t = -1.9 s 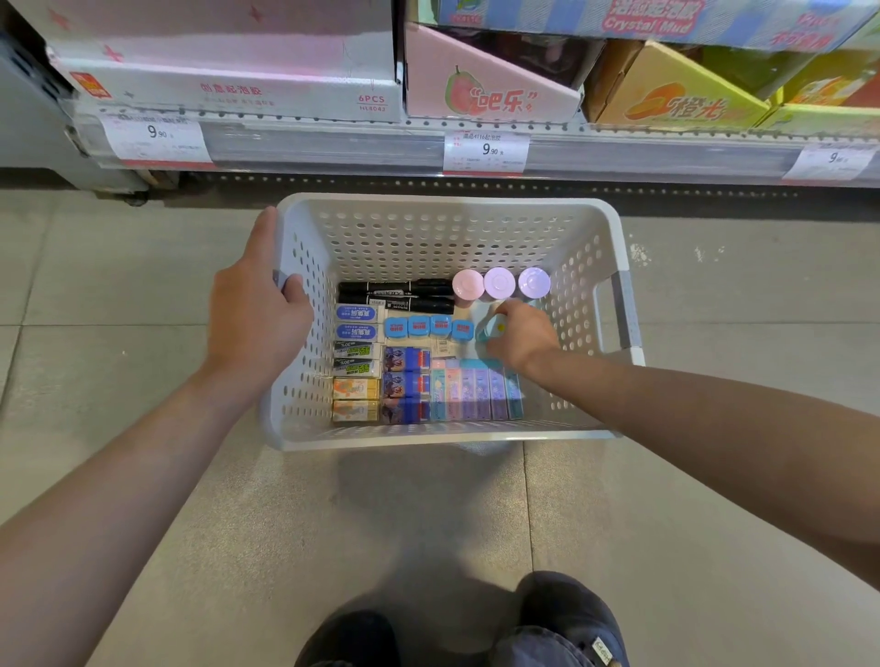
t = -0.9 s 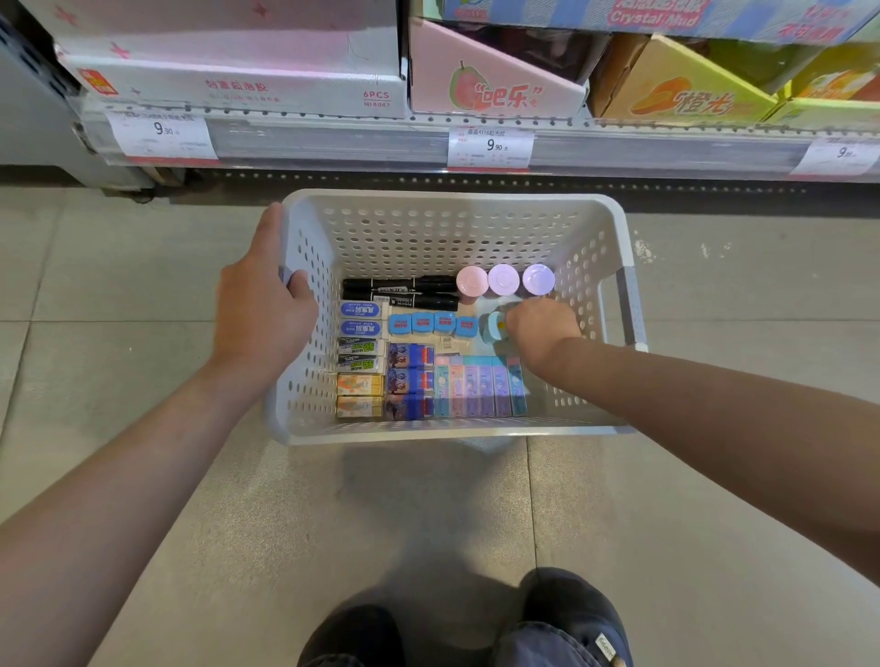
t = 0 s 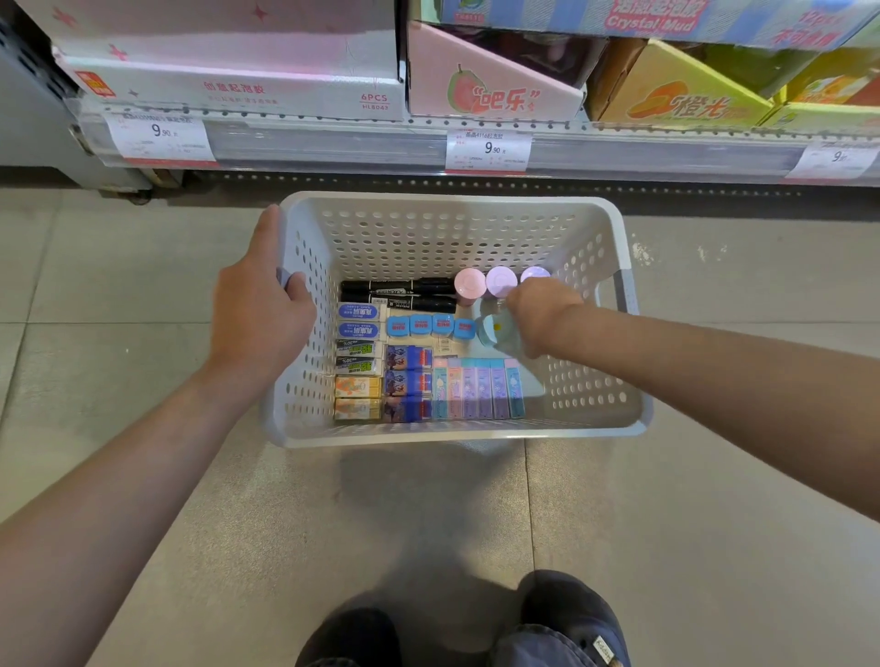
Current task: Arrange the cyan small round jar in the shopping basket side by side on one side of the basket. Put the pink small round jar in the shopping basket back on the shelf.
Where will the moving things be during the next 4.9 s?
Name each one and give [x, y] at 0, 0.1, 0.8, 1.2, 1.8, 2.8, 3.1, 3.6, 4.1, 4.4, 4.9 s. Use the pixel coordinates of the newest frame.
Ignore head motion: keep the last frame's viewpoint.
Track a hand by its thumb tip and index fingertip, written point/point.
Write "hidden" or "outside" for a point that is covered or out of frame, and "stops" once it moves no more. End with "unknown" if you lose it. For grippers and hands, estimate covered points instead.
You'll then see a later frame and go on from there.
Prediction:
white perforated shopping basket: [455, 319] [457, 319] [456, 319] [455, 319] [457, 321] [463, 311] [506, 221] hidden hidden hidden hidden
cyan small round jar: [512, 327] [512, 316] [531, 320] [521, 327] [524, 330] hidden hidden hidden hidden hidden hidden
left hand: [299, 272]/[269, 199] [299, 271]/[269, 201] [299, 271]/[270, 199] [298, 271]/[272, 199] [298, 271]/[271, 199] [272, 347]/[311, 297] [143, 254]/[227, 201] unknown
right hand: [527, 328]/[514, 305] [521, 327]/[515, 297] [537, 312]/[533, 295] [544, 314]/[530, 309] [537, 316]/[524, 297] [636, 306]/[618, 283] [820, 215]/[784, 184] unknown

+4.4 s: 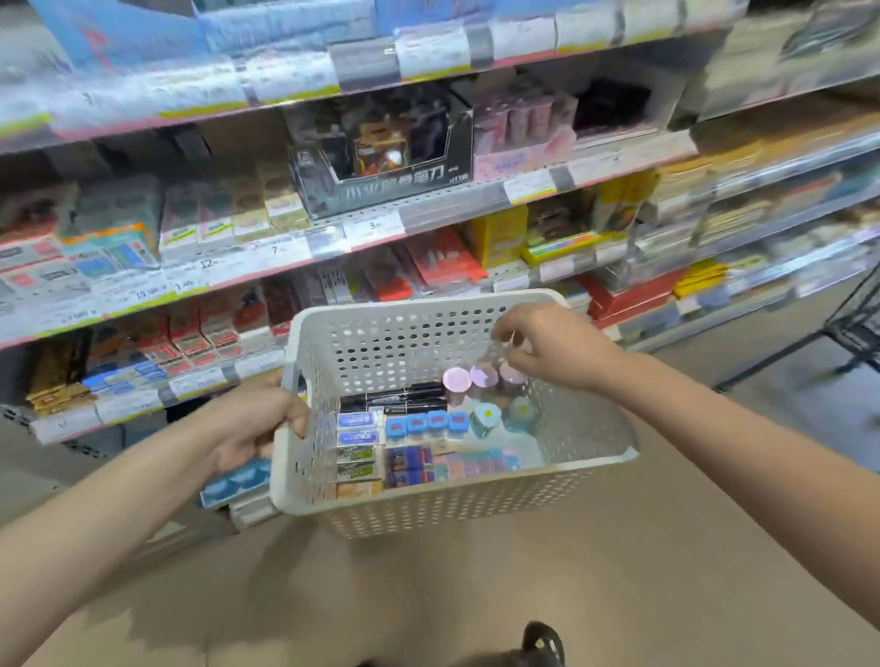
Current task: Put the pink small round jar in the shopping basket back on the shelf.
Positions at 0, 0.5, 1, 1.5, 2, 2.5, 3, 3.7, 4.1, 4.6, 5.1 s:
white perforated shopping basket: [447, 410] [575, 333] [599, 258] [638, 216] [621, 211] [617, 203] [618, 202] [620, 201] [623, 197] [627, 193] [631, 195]
pink small round jar: [457, 384] [567, 322] [583, 263] [613, 145] [520, 119] [520, 128] [557, 97] stops
lilac-pink small round jar: [484, 378] [484, 378] [484, 378] [484, 378] [484, 378] [484, 378] [535, 268] [596, 135] [563, 105] [549, 113] [585, 88]
left hand: [306, 436]/[314, 404] [455, 348]/[456, 325] [496, 262]/[491, 251] [566, 235]/[535, 234] [569, 225]/[522, 232] [539, 227]/[526, 221] [540, 221]/[524, 218] [540, 221]/[518, 219] [543, 218]/[529, 211] [545, 215]/[536, 207] [552, 215]/[527, 207]
right hand: [507, 346]/[491, 331] [572, 318]/[541, 302] [581, 271]/[583, 260] [614, 152]/[600, 141] [525, 125]/[515, 123] [534, 122]/[496, 123] [612, 205]/[603, 209] [596, 143]/[582, 139] [553, 116]/[538, 105] [555, 111]/[521, 119] [627, 214]/[624, 208]

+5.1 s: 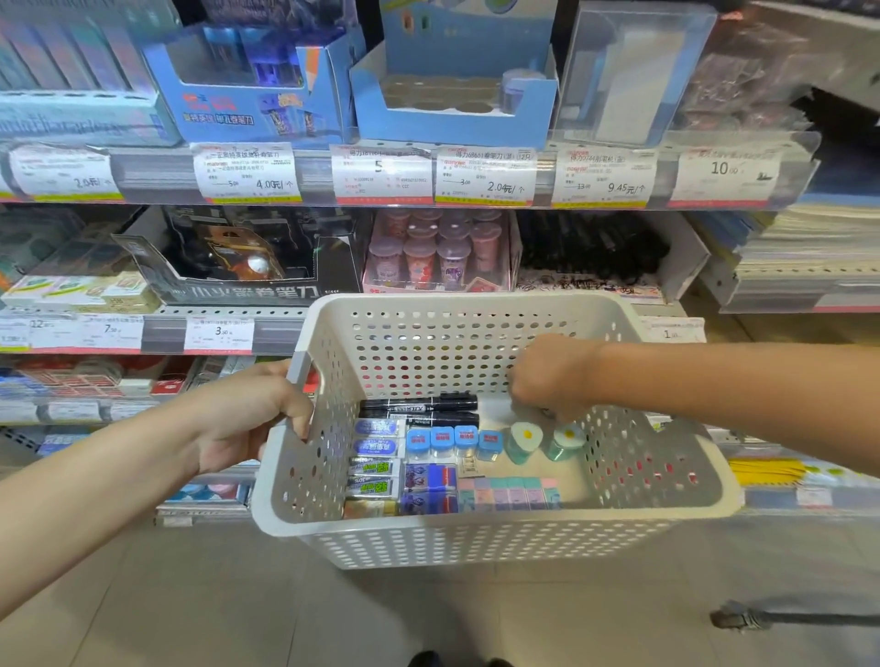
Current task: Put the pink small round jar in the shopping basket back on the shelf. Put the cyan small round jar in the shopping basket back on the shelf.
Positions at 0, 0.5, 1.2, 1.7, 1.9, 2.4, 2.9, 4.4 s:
white perforated shopping basket: [488, 426] [502, 425] [486, 430] [480, 421] [477, 419] [484, 407] [489, 370] [457, 330]
cyan small round jar: [523, 441] [523, 441] [523, 441] [523, 441] [523, 441] [523, 441] [521, 396] [389, 74]
left hand: [300, 443]/[328, 396] [308, 436]/[344, 406] [297, 452]/[336, 406] [285, 437]/[329, 401] [279, 439]/[326, 403] [257, 414]/[318, 385] [233, 370]/[303, 337] [198, 329]/[283, 294]
right hand: [543, 417]/[549, 404] [555, 395]/[555, 395] [503, 263]/[507, 238] [490, 253]/[492, 256] [497, 247]/[480, 252] [522, 424]/[490, 398] [521, 405]/[529, 374] [368, 57]/[383, 52]

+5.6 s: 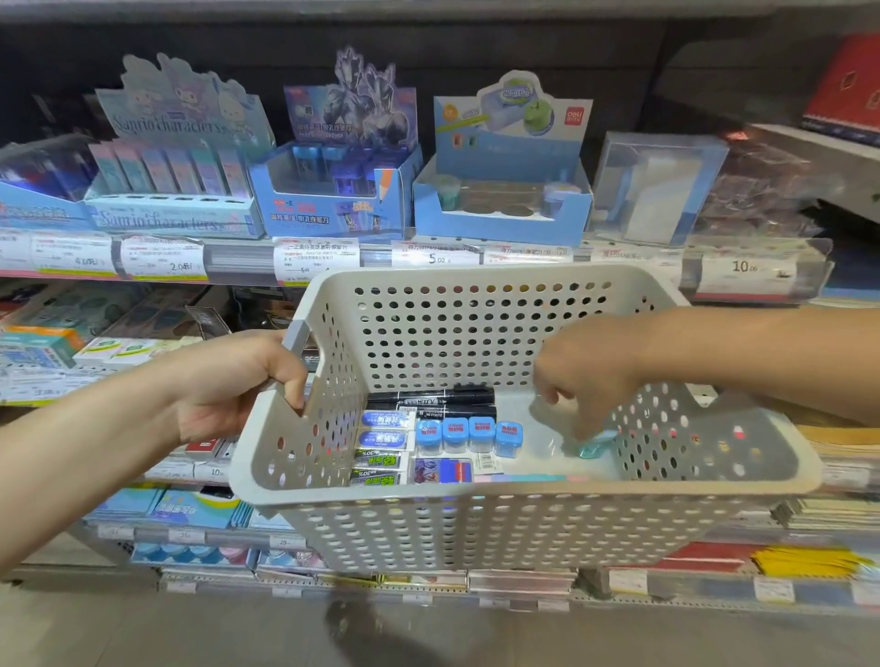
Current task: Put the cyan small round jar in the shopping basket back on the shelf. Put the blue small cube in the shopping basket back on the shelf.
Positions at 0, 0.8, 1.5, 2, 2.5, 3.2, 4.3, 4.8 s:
white perforated shopping basket: [512, 417] [517, 417] [520, 413] [546, 428] [564, 438] [531, 445] [292, 402] [305, 385]
cyan small round jar: [595, 441] [499, 187] [478, 195] stops
blue small cube: [509, 437] [509, 437] [509, 437] [509, 437] [544, 461] [504, 425] [210, 149] [261, 160]
left hand: [289, 415]/[346, 383] [292, 418]/[355, 380] [293, 412]/[354, 376] [322, 424]/[368, 392] [343, 446]/[382, 401] [293, 483]/[348, 426] [55, 386]/[148, 358] [70, 375]/[173, 348]
right hand: [566, 442]/[565, 405] [489, 182]/[496, 198] [480, 189]/[469, 170] [464, 333]/[458, 343] [546, 473]/[565, 439] [507, 424]/[518, 412] [304, 148]/[296, 148] [271, 145]/[313, 154]

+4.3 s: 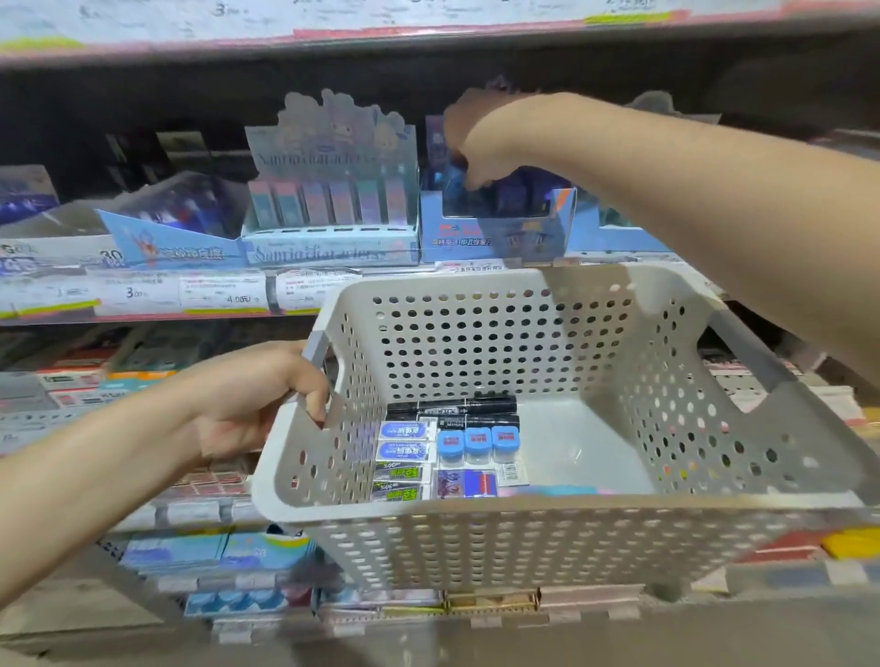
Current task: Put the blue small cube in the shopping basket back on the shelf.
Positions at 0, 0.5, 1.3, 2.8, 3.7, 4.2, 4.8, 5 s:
white perforated shopping basket: [539, 424] [528, 406] [544, 407] [562, 408] [551, 412] stops
blue small cube: [505, 441] [505, 441] [505, 441] [507, 436] [476, 169] [475, 188] stops
left hand: [312, 428]/[363, 391] [315, 416]/[367, 380] [328, 417]/[373, 383] [344, 417]/[383, 381] [329, 425]/[372, 387] stops
right hand: [483, 173]/[494, 173] [432, 172]/[462, 178] [430, 175]/[462, 185] [509, 434]/[507, 404] [484, 161]/[479, 143] [478, 179]/[487, 187] [478, 438]/[474, 411] [480, 455]/[464, 409]

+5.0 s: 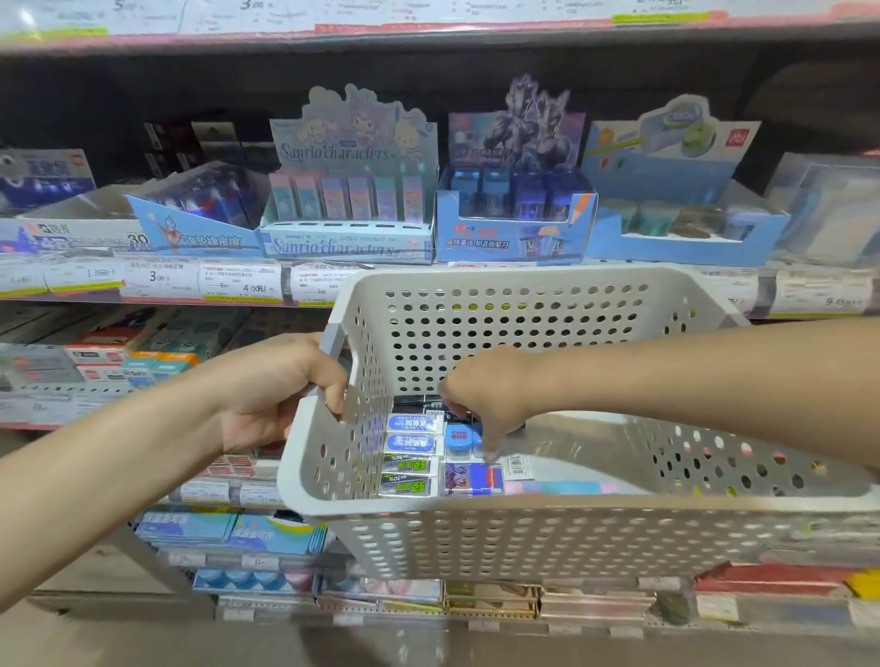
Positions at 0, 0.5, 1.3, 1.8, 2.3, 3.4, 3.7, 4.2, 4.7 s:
white perforated shopping basket: [553, 419] [549, 424] [551, 421] [548, 422] [552, 425] [550, 425] [548, 431] [579, 502] [679, 526]
blue small cube: [484, 437] [469, 286] [469, 204] [465, 191] stops
blue small cube: [458, 439] [458, 439] [458, 439] [458, 439] [449, 441] [495, 201] stops
left hand: [331, 417]/[379, 381] [325, 423]/[376, 381] [320, 423]/[378, 381] [316, 423]/[366, 383] [323, 427]/[372, 386] [323, 429]/[373, 384] [328, 428]/[378, 389] [357, 483]/[405, 424] [443, 471]/[485, 429]
right hand: [482, 460]/[470, 413] [466, 290]/[465, 274] [470, 192]/[462, 187] [519, 159]/[466, 153] [450, 458]/[443, 425] [494, 193]/[495, 180] [521, 177]/[492, 168] [516, 474]/[517, 460] [590, 487]/[599, 491]

